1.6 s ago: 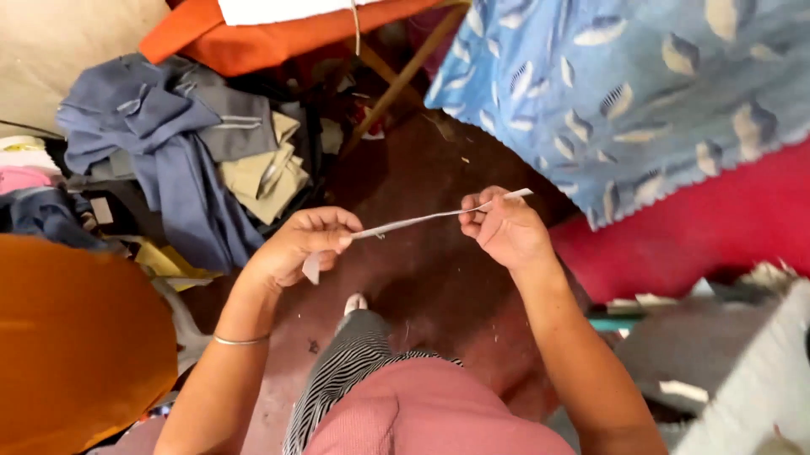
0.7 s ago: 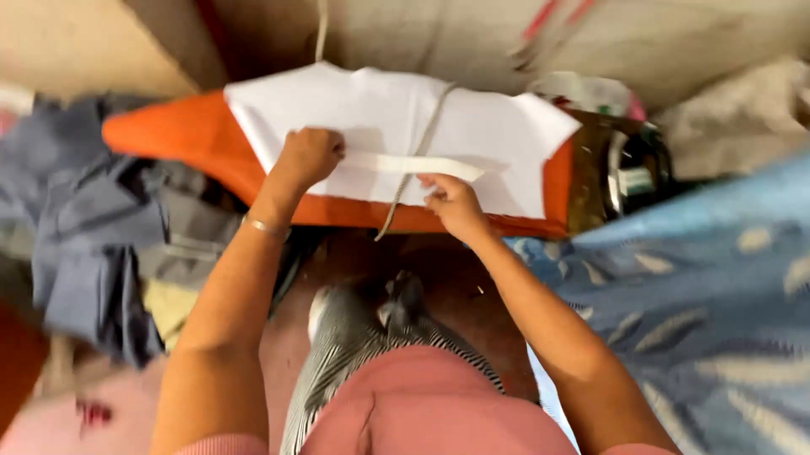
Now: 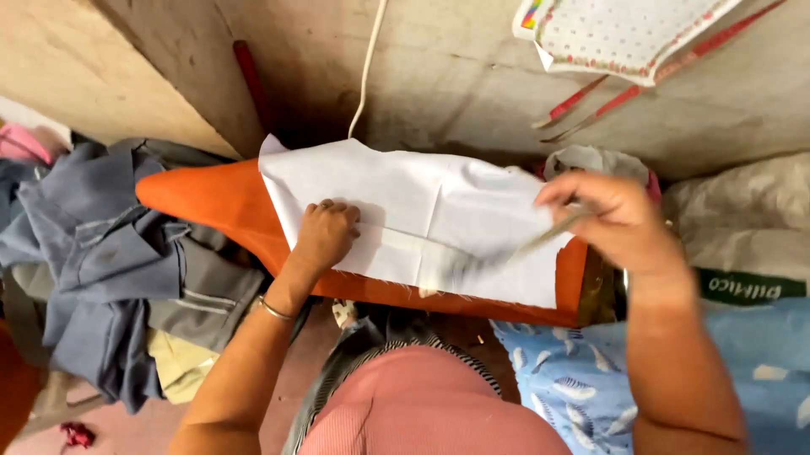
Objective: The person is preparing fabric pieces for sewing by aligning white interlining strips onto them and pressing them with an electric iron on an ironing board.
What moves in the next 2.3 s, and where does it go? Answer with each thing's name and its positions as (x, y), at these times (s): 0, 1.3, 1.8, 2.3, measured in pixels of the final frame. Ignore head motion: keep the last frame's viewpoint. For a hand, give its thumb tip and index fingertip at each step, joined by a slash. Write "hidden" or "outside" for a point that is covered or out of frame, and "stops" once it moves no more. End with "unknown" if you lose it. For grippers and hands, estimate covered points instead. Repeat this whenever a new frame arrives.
white interlining strip: (411, 243) (407, 228) (410, 229) (385, 230)
white braided iron cord: (532, 244) hidden hidden (491, 120)

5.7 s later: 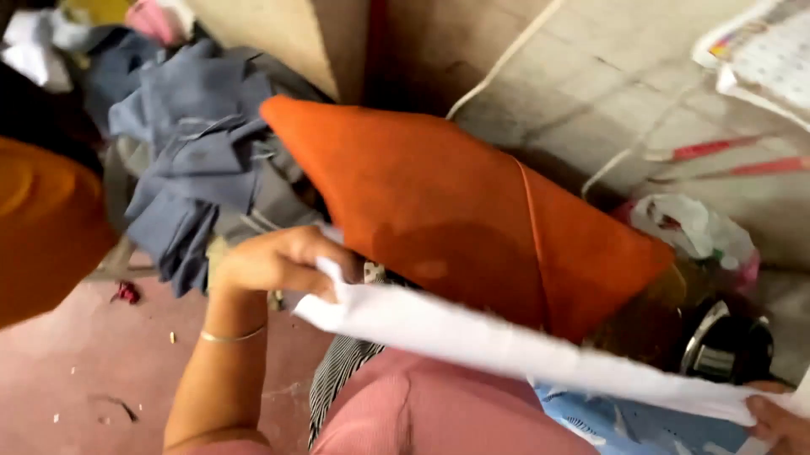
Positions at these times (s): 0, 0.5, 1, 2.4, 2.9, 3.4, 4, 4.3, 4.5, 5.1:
white interlining strip: hidden (688, 293) (664, 283) (477, 167) (684, 229) (479, 405) outside outside outside (545, 414)
white fabric piece: (506, 348) (497, 261) (490, 251) (522, 276) (595, 300) (594, 423) outside outside outside (524, 438)
orange cloth: (456, 215) (456, 215) (456, 215) (392, 169) (556, 168) (465, 252) (518, 299) (545, 296) (538, 279) (534, 243)
left hand: (343, 284)/(355, 277) (393, 147)/(397, 139) (389, 150)/(380, 126) (495, 194)/(501, 190) (432, 125)/(452, 118) (328, 261)/(328, 264) (570, 252)/(583, 249) (558, 170)/(554, 174) (539, 153)/(545, 160) (536, 287)/(534, 288)

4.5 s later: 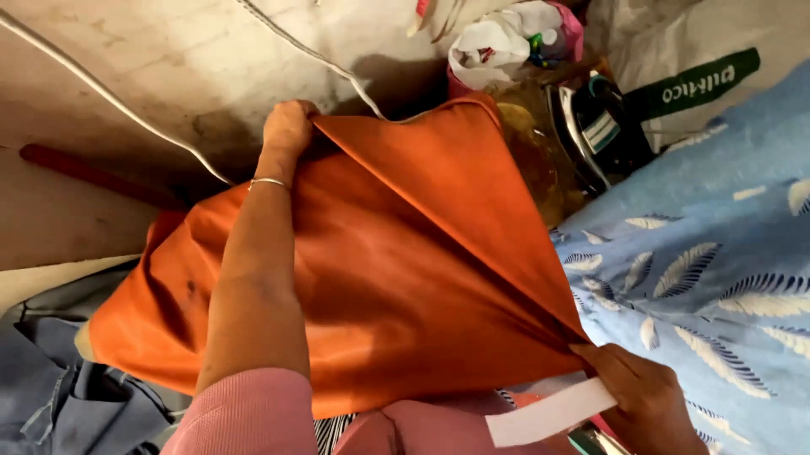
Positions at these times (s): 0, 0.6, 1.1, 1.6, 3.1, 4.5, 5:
white interlining strip: (563, 407) (509, 296) (547, 256) (551, 275) (590, 282) hidden hidden
white fabric piece: (556, 346) (511, 328) (482, 310) (486, 321) (513, 313) hidden hidden
orange cloth: (354, 265) (318, 236) (318, 248) (322, 252) (333, 249) hidden hidden
left hand: (304, 124)/(317, 121) (315, 316)/(325, 308) (307, 346)/(297, 328) (222, 248)/(197, 242) (201, 345)/(200, 326) unknown
right hand: (589, 369)/(575, 345) (530, 308)/(522, 294) (510, 267)/(501, 268) (526, 280)/(523, 278) (559, 275)/(549, 275) unknown

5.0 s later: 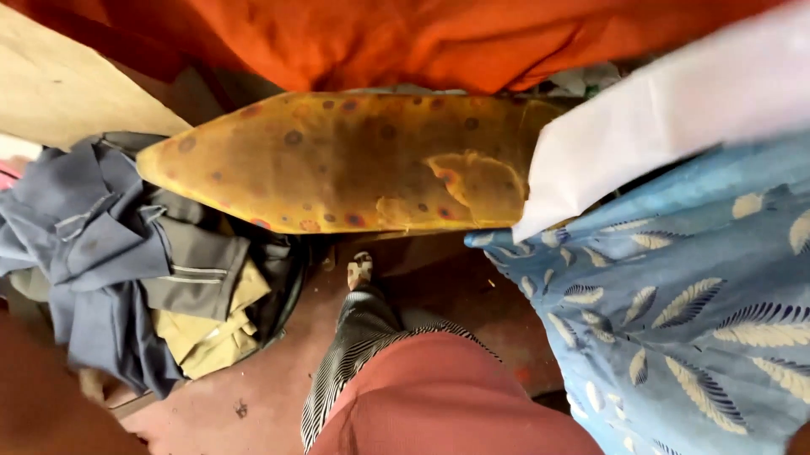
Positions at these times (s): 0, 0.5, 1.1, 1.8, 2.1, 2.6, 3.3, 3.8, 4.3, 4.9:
white interlining strip: hidden (545, 347) (630, 269) (553, 179) (565, 181) (617, 176) (539, 156) hidden hidden (686, 138)
white fabric piece: hidden (556, 254) (576, 301) (506, 253) (518, 256) (563, 242) (605, 209) (619, 190) (503, 206) (510, 183)
orange cloth: hidden (348, 200) (332, 182) (332, 186) (352, 196) (376, 186) (381, 125) stops

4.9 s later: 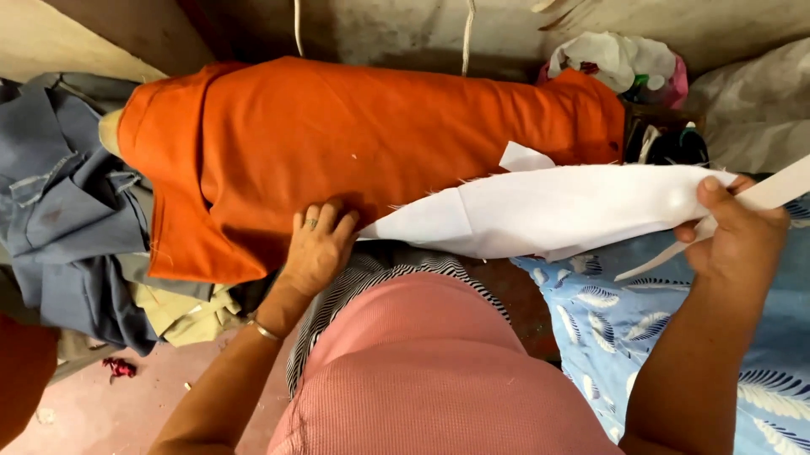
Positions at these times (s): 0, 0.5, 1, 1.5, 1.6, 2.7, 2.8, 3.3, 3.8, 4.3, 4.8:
white interlining strip: (747, 202) (795, 209) (791, 162) (617, 113) (614, 112) (380, 145) (402, 144) (416, 137) (454, 141) (459, 142) (444, 143)
white fabric piece: (532, 211) (526, 208) (414, 223) (391, 176) stops
left hand: (356, 228)/(354, 213) (331, 219)/(324, 223) (191, 130)/(188, 92) (217, 100)/(229, 83) (219, 103)/(215, 89) (344, 153)/(340, 126) (345, 152)/(338, 124) (355, 139)/(345, 117) (400, 147)/(396, 122) (400, 141)/(396, 118) (235, 135)/(174, 111)
right hand: (702, 180)/(722, 194) (741, 195)/(757, 199) (713, 192)/(721, 166) (578, 142)/(582, 136) (577, 140)/(580, 137) (421, 167)/(413, 149) (460, 165)/(453, 146) (527, 165)/(527, 152) (476, 184)/(486, 150) (479, 183)/(494, 152) (480, 183)/(494, 152)

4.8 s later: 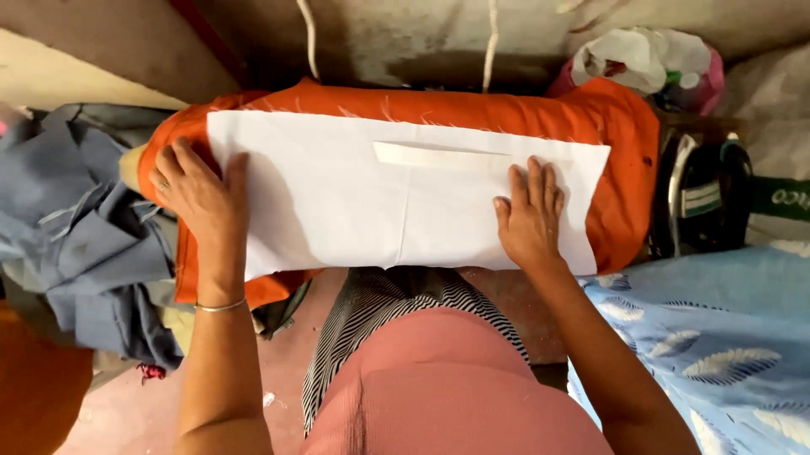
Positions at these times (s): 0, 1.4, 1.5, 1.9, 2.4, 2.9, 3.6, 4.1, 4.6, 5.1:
white interlining strip: (462, 159) (476, 158) (472, 158) (443, 158) (432, 165) (449, 169) (450, 169) (445, 168) (442, 171) (402, 175)
white fabric piece: (405, 196) (408, 195) (408, 194) (385, 193) (365, 201) stops
left hand: (250, 160)/(190, 141) (202, 168)/(195, 174) (233, 155)/(210, 162) (214, 158)/(188, 159) (354, 179)/(357, 147) (419, 191)/(399, 152) (440, 172)/(374, 158) (448, 170)/(373, 157) (391, 168)/(346, 163) (334, 168)/(307, 162)
right hand: (499, 200)/(514, 168) (507, 194)/(517, 169) (509, 189)/(516, 168) (492, 177)/(490, 165) (484, 177)/(480, 160) (493, 181)/(492, 160) (517, 188)/(520, 163) (527, 173)/(526, 170) (521, 185)/(526, 174) (494, 184)/(491, 178)

